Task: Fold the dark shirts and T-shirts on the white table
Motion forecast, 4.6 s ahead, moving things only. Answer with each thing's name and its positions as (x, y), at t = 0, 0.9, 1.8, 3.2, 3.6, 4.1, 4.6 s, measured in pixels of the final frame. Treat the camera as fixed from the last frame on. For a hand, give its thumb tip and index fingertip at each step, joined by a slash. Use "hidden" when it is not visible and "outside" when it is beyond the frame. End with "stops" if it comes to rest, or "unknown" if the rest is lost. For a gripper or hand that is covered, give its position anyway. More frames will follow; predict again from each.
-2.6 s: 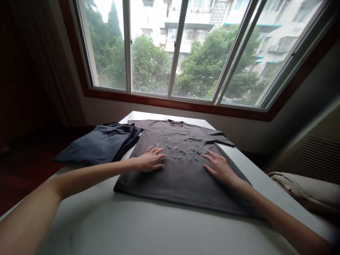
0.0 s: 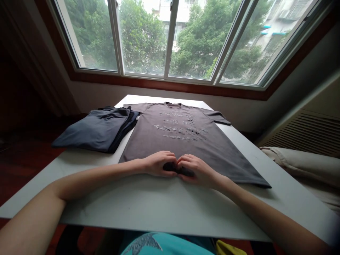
left hand: (176, 176)/(176, 169) (179, 167)/(176, 168) (177, 169)/(177, 166) (174, 170)/(174, 168) stops
right hand: (180, 175)/(178, 172) (179, 168)/(179, 169) (180, 168)/(178, 166) stops

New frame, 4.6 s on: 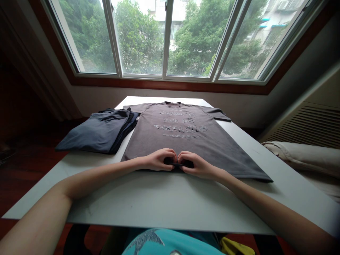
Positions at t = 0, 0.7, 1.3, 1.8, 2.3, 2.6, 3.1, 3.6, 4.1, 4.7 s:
right hand: (181, 168)/(181, 167) (182, 169)/(182, 168) (185, 168)/(182, 166) (187, 167)/(182, 166) (184, 171)/(184, 171) (181, 168)/(184, 171) (181, 172)/(182, 171) (181, 171)/(181, 170) (181, 171)/(182, 170) (181, 177)/(182, 170)

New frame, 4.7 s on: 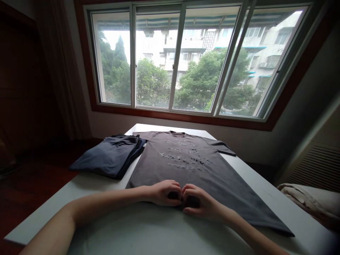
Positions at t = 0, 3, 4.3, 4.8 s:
left hand: (182, 206)/(179, 202) (162, 139)/(160, 133) (173, 140)/(171, 135) (161, 144)/(163, 142)

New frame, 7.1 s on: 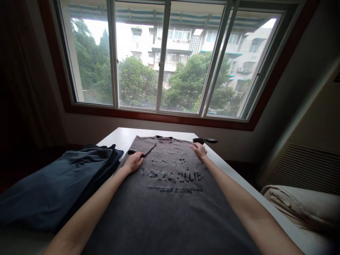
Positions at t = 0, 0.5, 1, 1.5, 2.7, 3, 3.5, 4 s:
left hand: (143, 159)/(145, 156) (142, 159)/(144, 156) (142, 159)/(144, 156) (142, 159)/(144, 157) (142, 160)/(144, 157) (141, 160)/(144, 157) (137, 169)/(139, 164) (121, 216)/(129, 198)
right hand: (190, 147)/(191, 147) (193, 161)/(192, 159) (205, 162)/(205, 158) (200, 162)/(195, 159) (208, 163)/(205, 159) (208, 163)/(206, 157) (206, 168)/(206, 163) (242, 213)/(238, 203)

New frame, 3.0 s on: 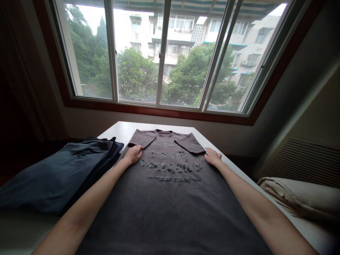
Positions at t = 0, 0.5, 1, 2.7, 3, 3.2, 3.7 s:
dark grey printed T-shirt: (171, 174) (170, 174) (170, 174) (170, 201) (175, 205) stops
left hand: (141, 152)/(144, 149) (137, 161)/(139, 156) (122, 201)/(130, 186) (120, 252)/(130, 252) (121, 243)/(128, 244) (122, 242)/(128, 245) outside
right hand: (207, 155)/(205, 149) (205, 160)/(205, 155) (237, 200)/(234, 191) (202, 155)/(200, 148) (195, 152)/(197, 150) (199, 152)/(202, 150) (178, 145)/(178, 142)

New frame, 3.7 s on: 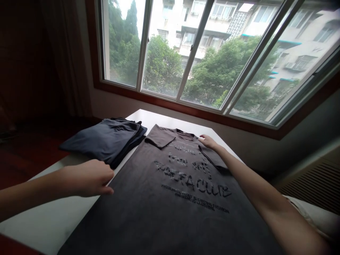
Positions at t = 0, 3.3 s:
dark grey printed T-shirt: (186, 186) (203, 195)
right hand: (199, 139)/(199, 137) (183, 150)/(183, 148)

